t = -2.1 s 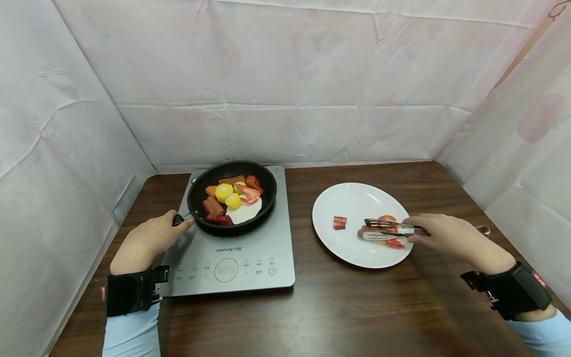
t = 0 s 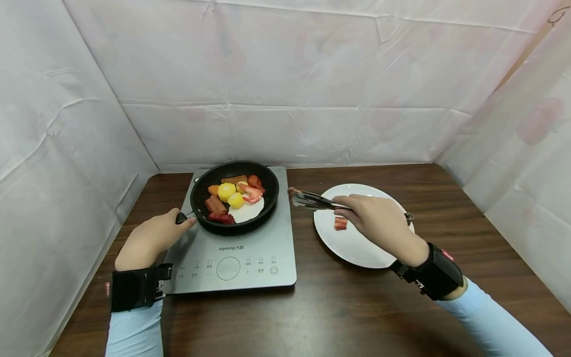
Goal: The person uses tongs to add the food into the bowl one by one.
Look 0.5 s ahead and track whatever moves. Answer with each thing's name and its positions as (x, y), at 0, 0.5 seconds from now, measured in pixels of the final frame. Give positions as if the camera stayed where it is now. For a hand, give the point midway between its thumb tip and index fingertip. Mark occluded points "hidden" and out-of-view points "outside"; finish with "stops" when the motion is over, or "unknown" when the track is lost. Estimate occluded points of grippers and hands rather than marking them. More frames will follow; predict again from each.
metal tongs: (332, 204) (283, 200)
long brown bacon strip: (302, 195) (254, 193)
right hand: (333, 212) (287, 204)

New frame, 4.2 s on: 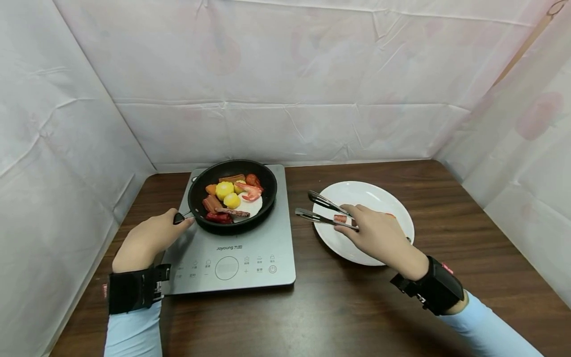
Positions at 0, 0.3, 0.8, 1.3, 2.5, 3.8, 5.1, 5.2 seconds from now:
metal tongs: (338, 217) (358, 222) (368, 227) (372, 228) (368, 222) (307, 195) stops
short red bacon piece: (340, 219) (340, 219) (340, 219) (342, 218) (338, 208) (277, 182) (264, 201) (264, 201)
right hand: (338, 220) (357, 225) (369, 230) (372, 232) (365, 224) (303, 198) (305, 200) (308, 202)

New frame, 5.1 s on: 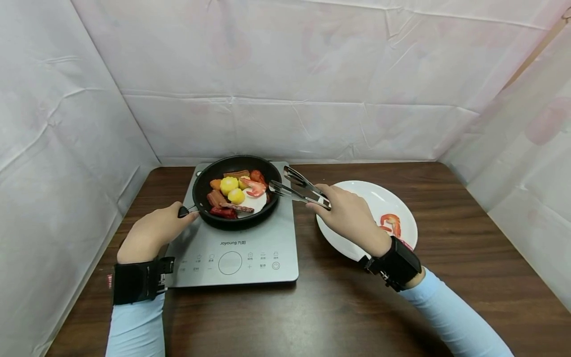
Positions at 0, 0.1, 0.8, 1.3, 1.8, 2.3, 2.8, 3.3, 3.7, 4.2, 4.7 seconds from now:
metal tongs: (311, 195) (314, 196) (354, 218) (400, 237) (415, 246) (416, 247) (416, 247) (412, 245) (403, 236) (375, 217) (326, 196)
large orange-yellow shrimp: (386, 234) (386, 234) (386, 234) (386, 234) (386, 234) (393, 231) (391, 231) (386, 228) (376, 218) (348, 201) (300, 182)
right hand: (310, 198) (312, 201) (353, 221) (398, 240) (414, 248) (413, 251) (414, 253) (410, 250) (401, 241) (373, 220) (322, 200)

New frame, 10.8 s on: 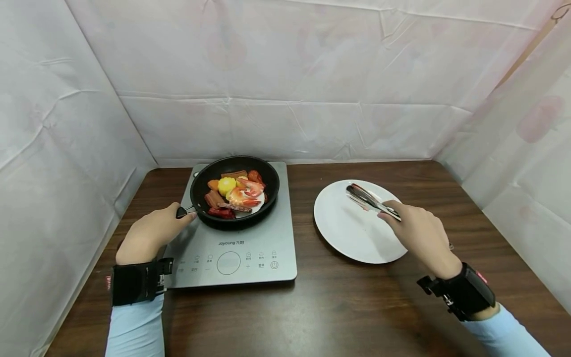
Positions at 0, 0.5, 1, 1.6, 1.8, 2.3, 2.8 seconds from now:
metal tongs: (384, 207) (336, 185) (293, 179) (289, 183) (292, 184) (311, 193) (368, 217)
small curved red shrimp: (362, 198) (314, 176) (272, 173) (266, 182) stops
right hand: (381, 211) (332, 189) (289, 182) (286, 184) (288, 185) (309, 196) (363, 214)

